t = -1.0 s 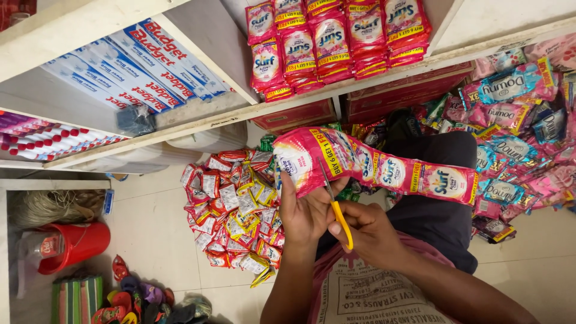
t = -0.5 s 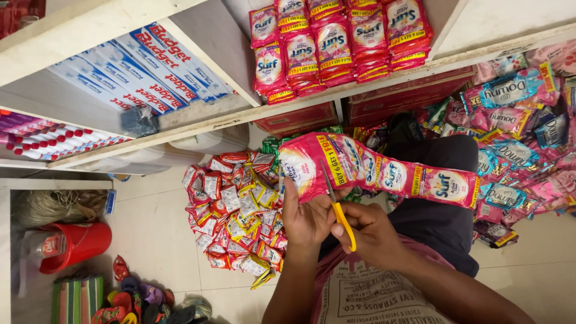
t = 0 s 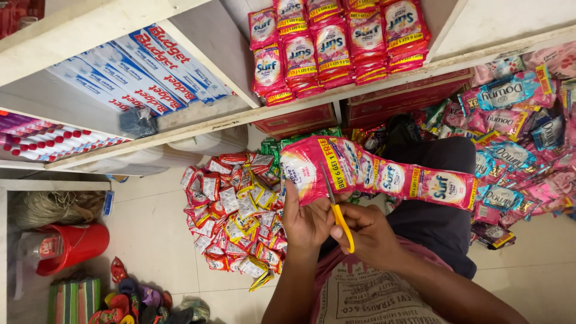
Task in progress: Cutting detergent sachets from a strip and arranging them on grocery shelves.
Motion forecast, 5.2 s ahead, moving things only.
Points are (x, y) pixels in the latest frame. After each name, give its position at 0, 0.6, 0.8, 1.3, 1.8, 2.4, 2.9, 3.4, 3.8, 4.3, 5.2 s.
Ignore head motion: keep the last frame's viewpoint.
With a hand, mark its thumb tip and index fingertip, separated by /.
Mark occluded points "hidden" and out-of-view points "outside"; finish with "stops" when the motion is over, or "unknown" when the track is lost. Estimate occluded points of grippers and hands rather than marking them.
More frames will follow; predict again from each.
strip of pink Surf detergent sachets: (370, 172) (371, 174) (371, 174) (370, 174) (371, 176) (371, 176) (371, 177) (371, 178) (371, 178) (373, 179) (365, 192)
yellow-handled scissors: (336, 209) (337, 208) (337, 207) (335, 208) (336, 206) (335, 205) (334, 205) (334, 205) (333, 204) (334, 204) (302, 218)
left hand: (285, 184)/(318, 165) (289, 189)/(310, 167) (288, 189)/(311, 168) (286, 190)/(307, 167) (289, 192)/(310, 173) (289, 194)/(309, 175) (288, 194)/(310, 176) (288, 196)/(311, 184) (288, 197)/(315, 184) (289, 198)/(315, 187) (272, 214)/(297, 215)
right hand: (331, 230)/(330, 227) (337, 231)/(330, 225) (335, 230)/(330, 224) (331, 230)/(331, 225) (333, 228)/(329, 224) (332, 227)/(329, 225) (331, 228)/(329, 225) (331, 227)/(329, 224) (331, 226)/(330, 226) (330, 224)/(332, 229) (297, 226)/(299, 233)

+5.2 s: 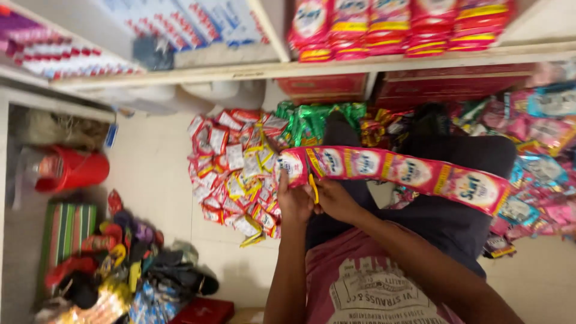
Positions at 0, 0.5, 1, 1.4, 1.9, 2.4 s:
strip of pink Surf detergent sachets: (385, 167) (373, 164) (375, 161) (373, 162) (372, 161) (376, 158)
left hand: (280, 173)/(307, 178) (279, 182)/(300, 182) (284, 187)/(301, 183) stops

